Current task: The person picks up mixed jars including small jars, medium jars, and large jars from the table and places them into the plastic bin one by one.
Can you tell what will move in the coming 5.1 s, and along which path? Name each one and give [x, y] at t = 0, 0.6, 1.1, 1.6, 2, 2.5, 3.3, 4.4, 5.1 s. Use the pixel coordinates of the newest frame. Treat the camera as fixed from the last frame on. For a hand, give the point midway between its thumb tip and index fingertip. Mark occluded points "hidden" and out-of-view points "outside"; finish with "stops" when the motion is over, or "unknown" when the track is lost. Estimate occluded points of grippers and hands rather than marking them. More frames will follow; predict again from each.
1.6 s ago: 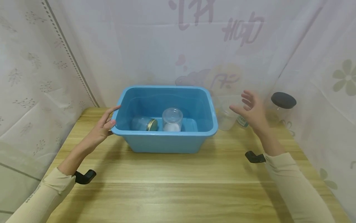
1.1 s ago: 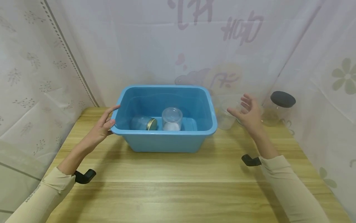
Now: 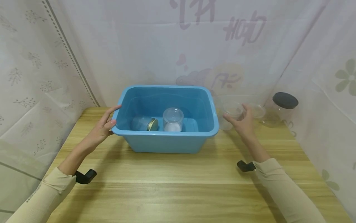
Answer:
clear plastic jar with clear lid: [230, 116] [230, 117] [230, 115] [230, 113] [231, 108] [231, 104] [232, 98] [233, 86] [231, 80]
right hand: [242, 109] [240, 109] [240, 107] [241, 103] [242, 99] [243, 94] [242, 89] [243, 77] [239, 70]

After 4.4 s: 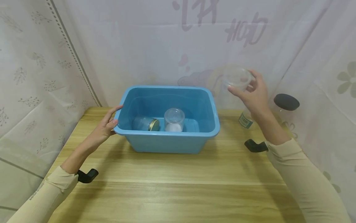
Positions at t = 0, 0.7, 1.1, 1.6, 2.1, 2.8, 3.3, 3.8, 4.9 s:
clear plastic jar with clear lid: [234, 87] [232, 81] [225, 79] [216, 77] [206, 77] [193, 84] [190, 91] [190, 93] [190, 103]
right hand: [244, 78] [240, 71] [233, 70] [222, 71] [212, 73] [196, 84] [188, 93] [184, 97] [187, 103]

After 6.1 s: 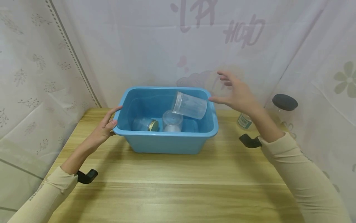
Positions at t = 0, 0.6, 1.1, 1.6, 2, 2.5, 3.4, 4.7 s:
right hand: [220, 86] [233, 85] [244, 85] [254, 86] [261, 91] [268, 97] [269, 104] [263, 111]

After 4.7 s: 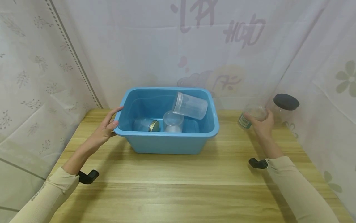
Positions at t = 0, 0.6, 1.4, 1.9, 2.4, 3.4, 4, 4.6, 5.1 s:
small clear jar with green label: [251, 117] [250, 117] [250, 118] [246, 115] [245, 112] [240, 103] [238, 99] [235, 93] [229, 89]
right hand: [263, 110] [262, 110] [261, 109] [258, 107] [256, 104] [249, 95] [246, 91] [242, 85] [235, 81]

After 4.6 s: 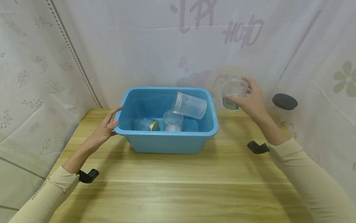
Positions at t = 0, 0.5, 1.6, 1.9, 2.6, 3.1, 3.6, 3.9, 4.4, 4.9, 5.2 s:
small clear jar with green label: [234, 93] [229, 89] [209, 88] [205, 90] [197, 100] [194, 109] [191, 121] [189, 128] stops
right hand: [241, 85] [234, 81] [212, 86] [208, 89] [194, 102] [192, 106] [187, 109] [189, 107] [197, 108] [210, 102] [216, 100]

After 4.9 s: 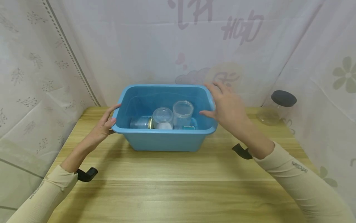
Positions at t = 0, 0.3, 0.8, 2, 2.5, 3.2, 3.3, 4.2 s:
right hand: [209, 100] [215, 97] [223, 94] [246, 96] [261, 98] [277, 102] [279, 102] [295, 103]

